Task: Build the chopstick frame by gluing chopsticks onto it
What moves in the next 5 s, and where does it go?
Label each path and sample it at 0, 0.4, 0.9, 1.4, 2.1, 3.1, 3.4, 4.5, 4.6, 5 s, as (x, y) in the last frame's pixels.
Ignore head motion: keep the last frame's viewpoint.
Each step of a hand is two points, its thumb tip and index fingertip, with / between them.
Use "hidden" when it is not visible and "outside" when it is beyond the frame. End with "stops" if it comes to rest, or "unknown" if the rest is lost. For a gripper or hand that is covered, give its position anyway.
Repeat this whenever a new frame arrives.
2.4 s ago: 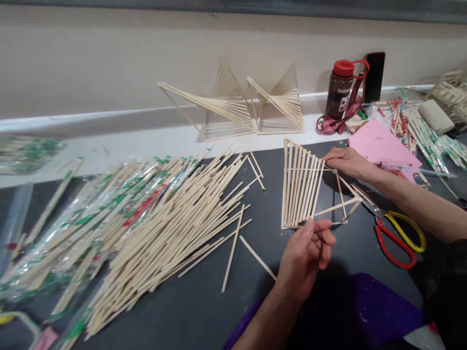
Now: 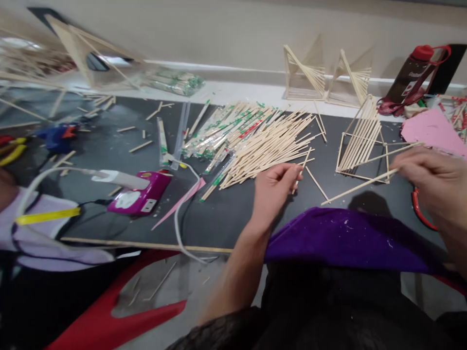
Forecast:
wooden chopstick: (359, 188) (328, 187) (315, 200) (302, 199) stops
wooden chopstick: (317, 184) (317, 184) (323, 182) (357, 177) (436, 124) (376, 144) (375, 144) (368, 143) stops
left hand: (301, 167)/(305, 171) (298, 173)/(298, 169) (311, 176)/(309, 181) (338, 185)/(339, 186) (370, 163)/(375, 180) (360, 159)/(376, 166) (361, 161)/(376, 166) (370, 154)/(371, 169) (371, 154)/(371, 169) (383, 167)/(380, 179)
right hand: (383, 171)/(384, 180) (353, 178)/(351, 185) (337, 199)/(339, 204) (360, 183)/(358, 180) (458, 91)/outside (386, 123)/(388, 121) (385, 123)/(386, 123) (382, 132)/(377, 132) (382, 133)/(377, 134) (416, 125)/(412, 130)

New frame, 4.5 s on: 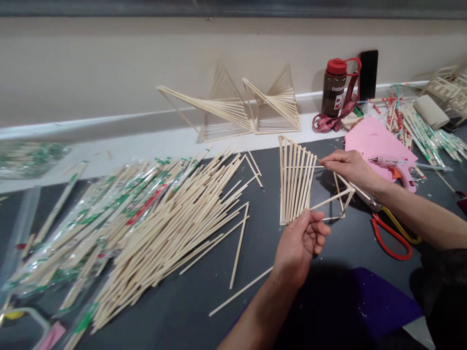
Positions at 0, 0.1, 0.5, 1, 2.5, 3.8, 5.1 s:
purple cloth: (350, 306) (350, 306) (350, 306) (350, 306) (350, 306) (299, 332) (304, 296)
wooden chopstick: hidden hidden hidden hidden hidden (246, 207) (243, 267)
left hand: (313, 205)/(321, 218) (313, 205)/(322, 219) (329, 225)/(332, 236) (321, 241)/(324, 244) (328, 254)/(333, 255) (241, 222)/(246, 228) (218, 312)/(219, 302)
right hand: (324, 164)/(318, 165) (324, 164)/(320, 166) (354, 153)/(352, 159) (328, 229)/(319, 207) (319, 222)/(326, 206) (368, 329)/(350, 306) (317, 258)/(311, 245)

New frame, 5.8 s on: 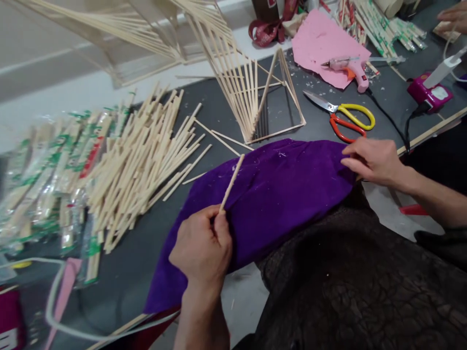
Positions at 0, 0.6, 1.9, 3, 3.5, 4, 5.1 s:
purple cloth: (266, 199) (281, 194) (274, 199) stops
wooden chopstick: (232, 182) (260, 168) (250, 66) (272, 85) (275, 100) (272, 101) (274, 68)
left hand: (221, 211)/(224, 210) (240, 205)/(242, 204) (248, 102)/(253, 123) (248, 110)/(271, 110) (254, 110)/(266, 110) (256, 110)/(270, 112) (198, 139)/(205, 149)
right hand: (339, 162)/(339, 156) (352, 162)/(351, 151) unknown

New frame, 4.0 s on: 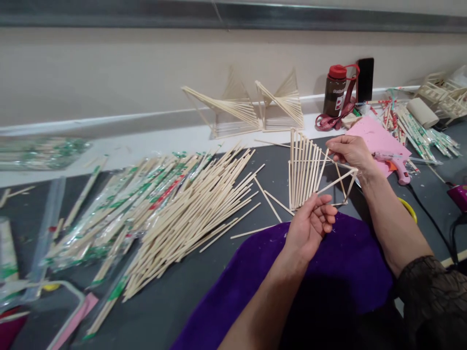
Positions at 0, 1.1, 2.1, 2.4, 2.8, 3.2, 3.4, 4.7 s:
wooden chopstick: (322, 171) (335, 154) (294, 187) (284, 195) (278, 215) (308, 207) (320, 208) (273, 217)
wooden chopstick: hidden hidden hidden hidden hidden (310, 198) (325, 189) (326, 167)
left hand: (318, 191)/(331, 199) (262, 200)/(261, 207) (206, 217)/(213, 212) (242, 218)/(248, 218) (234, 211)/(239, 207) (313, 212)/(308, 210) (327, 206)/(320, 204) (312, 190)/(330, 196)
right hand: (328, 145)/(329, 145) (341, 130)/(341, 130) unknown

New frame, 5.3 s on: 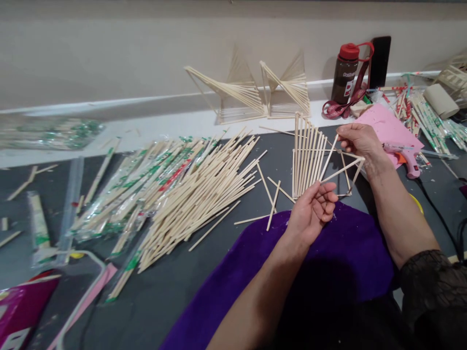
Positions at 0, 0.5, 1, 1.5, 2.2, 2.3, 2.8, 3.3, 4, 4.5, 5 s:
wooden chopstick: (329, 158) (328, 161) (326, 163) (324, 163) (324, 165) (325, 165) (325, 166) (325, 166) (345, 165) (334, 175) (318, 190)
left hand: (320, 181)/(334, 187) (321, 181)/(333, 189) (324, 181)/(334, 189) (327, 181)/(335, 191) (323, 182)/(337, 193) (324, 183)/(337, 193) (324, 184)/(339, 195) (326, 187)/(336, 192) (334, 200)/(345, 205) (223, 201)/(213, 186) (248, 220)/(243, 202)
right hand: (337, 131)/(338, 133) (336, 134)/(337, 135) (334, 137)/(330, 143) (332, 138)/(328, 144) (331, 134)/(327, 145) (331, 133)/(326, 144) (331, 132)/(327, 145) (331, 133)/(326, 146) (352, 133)/(353, 129) unknown

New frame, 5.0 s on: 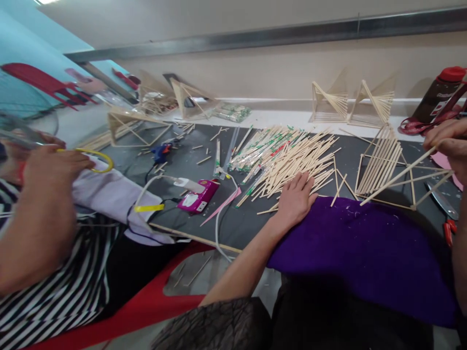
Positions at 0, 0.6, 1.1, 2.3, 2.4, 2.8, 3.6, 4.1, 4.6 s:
wooden chopstick: (398, 176) (409, 170) hidden (396, 179) (395, 178) (390, 180) (385, 182) (368, 185) (371, 208)
wooden chopstick: hidden hidden hidden hidden (314, 140) (287, 107) hidden hidden hidden
wooden chopstick: hidden hidden hidden hidden hidden hidden hidden (317, 166) (356, 195)
left hand: (314, 193)/(313, 179) (289, 162)/(292, 157) (306, 179)/(308, 177) (316, 150)/(316, 150) (312, 144)/(312, 143) (292, 110)/(287, 108) (301, 180)/(300, 184) (322, 167)/(320, 168) (359, 200)/(357, 202)
right hand: (433, 144)/(436, 138) (446, 140)/(454, 131) unknown

